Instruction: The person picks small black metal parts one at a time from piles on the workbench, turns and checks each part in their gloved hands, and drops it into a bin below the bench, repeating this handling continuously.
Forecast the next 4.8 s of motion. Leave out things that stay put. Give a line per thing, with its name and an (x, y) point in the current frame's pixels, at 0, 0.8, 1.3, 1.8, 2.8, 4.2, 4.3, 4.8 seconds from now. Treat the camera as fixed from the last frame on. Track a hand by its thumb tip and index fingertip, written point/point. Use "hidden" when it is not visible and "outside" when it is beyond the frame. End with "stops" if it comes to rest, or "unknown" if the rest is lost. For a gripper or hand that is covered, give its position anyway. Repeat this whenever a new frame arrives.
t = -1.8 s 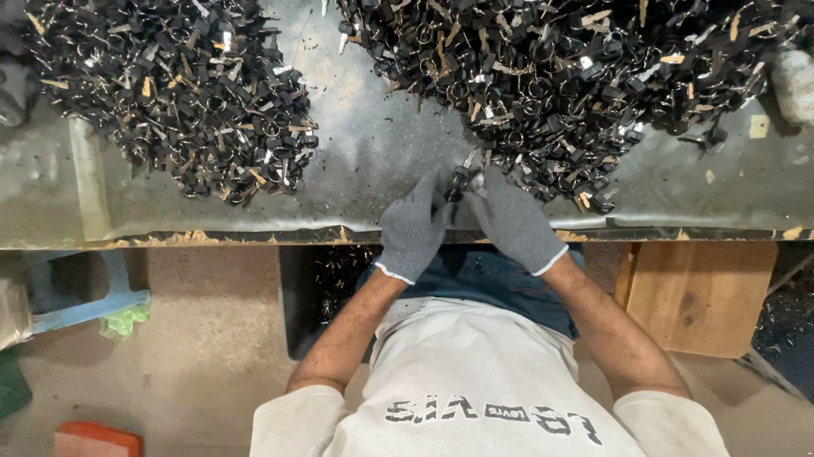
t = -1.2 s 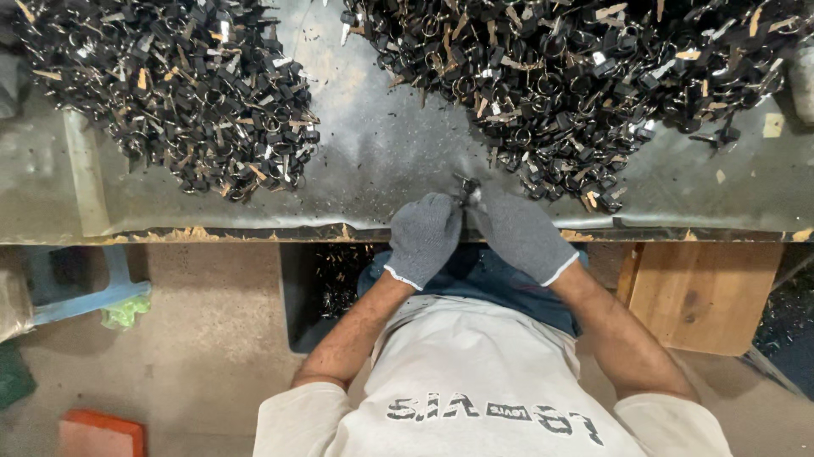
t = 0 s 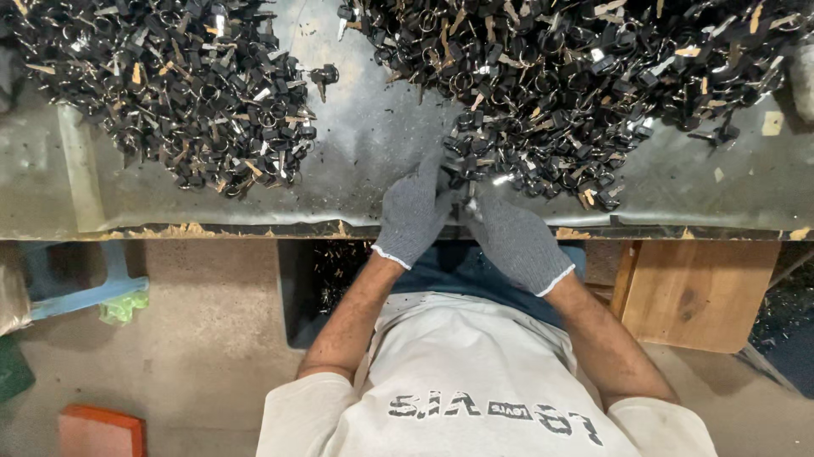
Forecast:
small metal trimming tool: (472, 201) hidden hidden (470, 181) (470, 200) hidden hidden hidden
left hand: (448, 197)/(442, 160) (444, 197)/(446, 181) (443, 199)/(450, 182) (444, 198)/(443, 179) (449, 188)/(447, 161) (444, 198)/(447, 188) stops
right hand: (472, 223)/(481, 198) (468, 194)/(478, 178) (468, 197)/(480, 178) (465, 200)/(474, 168) (470, 211)/(479, 197) (473, 194)/(483, 174) (472, 197)/(475, 186) (471, 201)/(473, 193)

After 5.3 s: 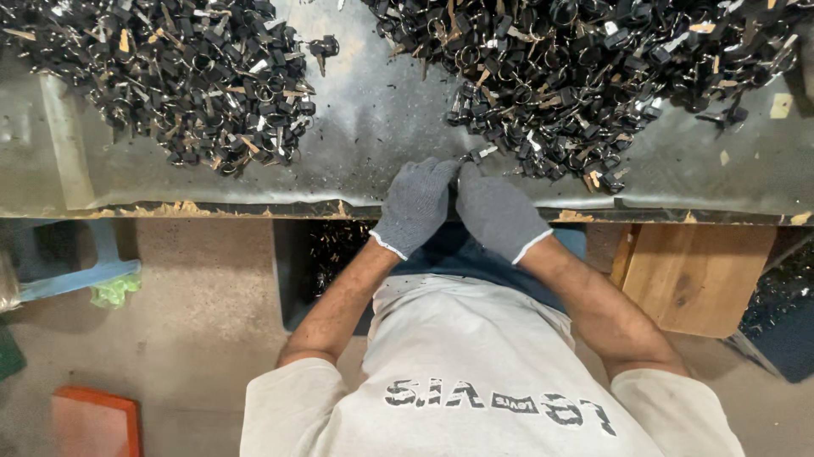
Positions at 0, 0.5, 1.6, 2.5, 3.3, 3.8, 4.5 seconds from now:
small metal trimming tool: hidden (471, 188) (473, 182) (475, 166) (491, 170) (484, 167) (474, 162)
left hand: (443, 183)/(454, 164) (445, 187)/(438, 182) (462, 130)/(456, 124) (443, 181)/(444, 167) (445, 171)/(445, 152) (449, 181)/(455, 166) (443, 179)/(442, 149)
right hand: (462, 193)/(469, 179) (479, 203)/(488, 171) (467, 193)/(477, 154) (466, 187)/(476, 147) (487, 187)/(497, 158) (482, 184)/(486, 152) (473, 176)/(481, 160)

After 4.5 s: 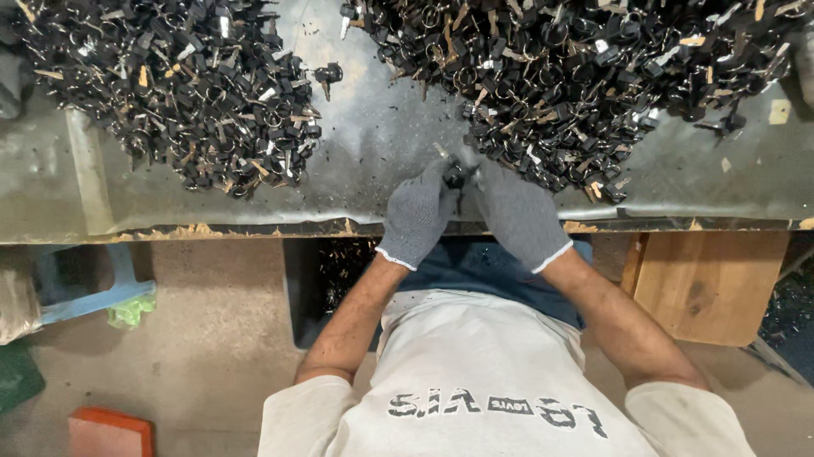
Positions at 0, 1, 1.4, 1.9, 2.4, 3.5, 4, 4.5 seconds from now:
black-headed keys on a ring: hidden (462, 189) (465, 185) (472, 176) (472, 174) (480, 177) hidden hidden
small metal trimming tool: (477, 176) hidden hidden hidden hidden hidden (475, 190) (478, 199)
left hand: (447, 194)/(445, 164) (450, 199)/(450, 169) (450, 201)/(455, 185) (454, 205)/(461, 185) (451, 205)/(461, 186) (458, 200)/(465, 182) (466, 141)/(482, 122) (452, 196)/(441, 155)
right hand: (476, 190)/(484, 174) (481, 209)/(490, 191) (481, 206)/(495, 204) (477, 204)/(484, 195) (476, 209)/(485, 201) (490, 200)/(501, 192) (476, 204)/(481, 160) (481, 216)/(487, 185)

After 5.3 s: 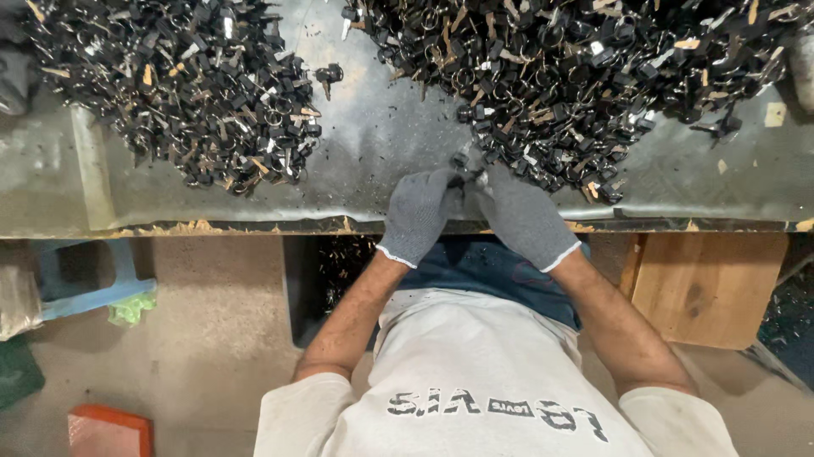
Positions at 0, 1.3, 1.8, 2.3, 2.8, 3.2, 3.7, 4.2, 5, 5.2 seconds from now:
black-headed keys on a ring: (462, 168) (458, 186) (466, 182) (466, 175) (467, 172) (467, 167) hidden hidden hidden hidden
small metal trimming tool: (482, 179) hidden hidden hidden (477, 197) (468, 205) (458, 214) hidden hidden hidden
left hand: (448, 188)/(450, 172) (452, 196)/(445, 183) (454, 201)/(457, 188) (448, 198)/(453, 182) (448, 192)/(452, 183) (450, 194)/(452, 183) (476, 169)/(480, 155) (452, 192)/(452, 184) (454, 189)/(455, 179) (446, 199)/(453, 178)
right hand: (478, 199)/(491, 178) (481, 214)/(484, 199) (482, 199)/(491, 185) (466, 211)/(479, 165) (471, 209)/(486, 166) (477, 197)/(482, 176) (460, 231)/(469, 208) (477, 200)/(485, 192) (479, 183)/(489, 178) (467, 199)/(476, 178)

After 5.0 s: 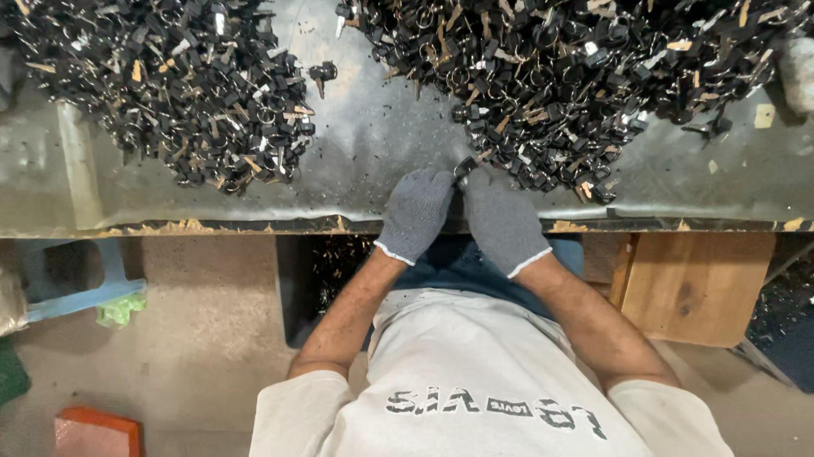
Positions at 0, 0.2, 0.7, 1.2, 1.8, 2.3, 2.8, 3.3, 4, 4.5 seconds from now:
black-headed keys on a ring: (464, 169) (465, 165) (462, 183) (382, 128) hidden hidden hidden hidden hidden hidden
left hand: (448, 189)/(450, 179) (440, 199)/(447, 178) (446, 204)/(442, 201) (391, 160)/(381, 156) (466, 190)/(482, 164) (456, 199)/(455, 181) (450, 195)/(449, 184) (453, 197)/(456, 184) (448, 202)/(460, 173) (445, 202)/(448, 175)
right hand: (473, 183)/(484, 178) (462, 199)/(470, 178) (468, 206)/(473, 196) (472, 202)/(478, 164) (488, 212)/(494, 191) (481, 202)/(496, 187) (475, 200)/(482, 194) (478, 191)/(490, 185) (476, 206)/(482, 200) (473, 205)/(485, 193)

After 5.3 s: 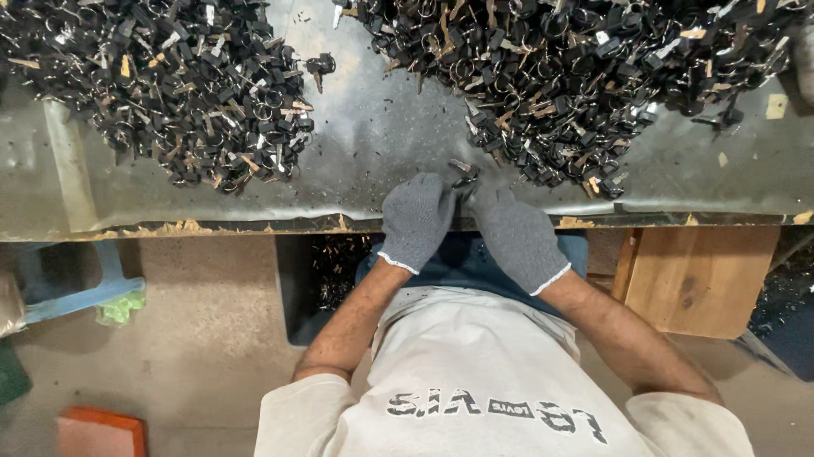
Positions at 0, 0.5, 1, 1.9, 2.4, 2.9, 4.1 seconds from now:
small metal trimming tool: hidden (465, 194) (467, 202) (472, 218) (483, 191) hidden (476, 195)
left hand: (451, 196)/(441, 193) (452, 201)/(449, 199) (456, 207)/(450, 205) (456, 198)/(449, 188) (456, 200)/(452, 187) (455, 197)/(454, 189) (485, 136)/(460, 106)
right hand: (484, 211)/(488, 183) (470, 212)/(476, 200) (480, 208)/(493, 201) (474, 232)/(483, 189) (483, 210)/(492, 195) (477, 196)/(483, 185) (475, 210)/(494, 165)

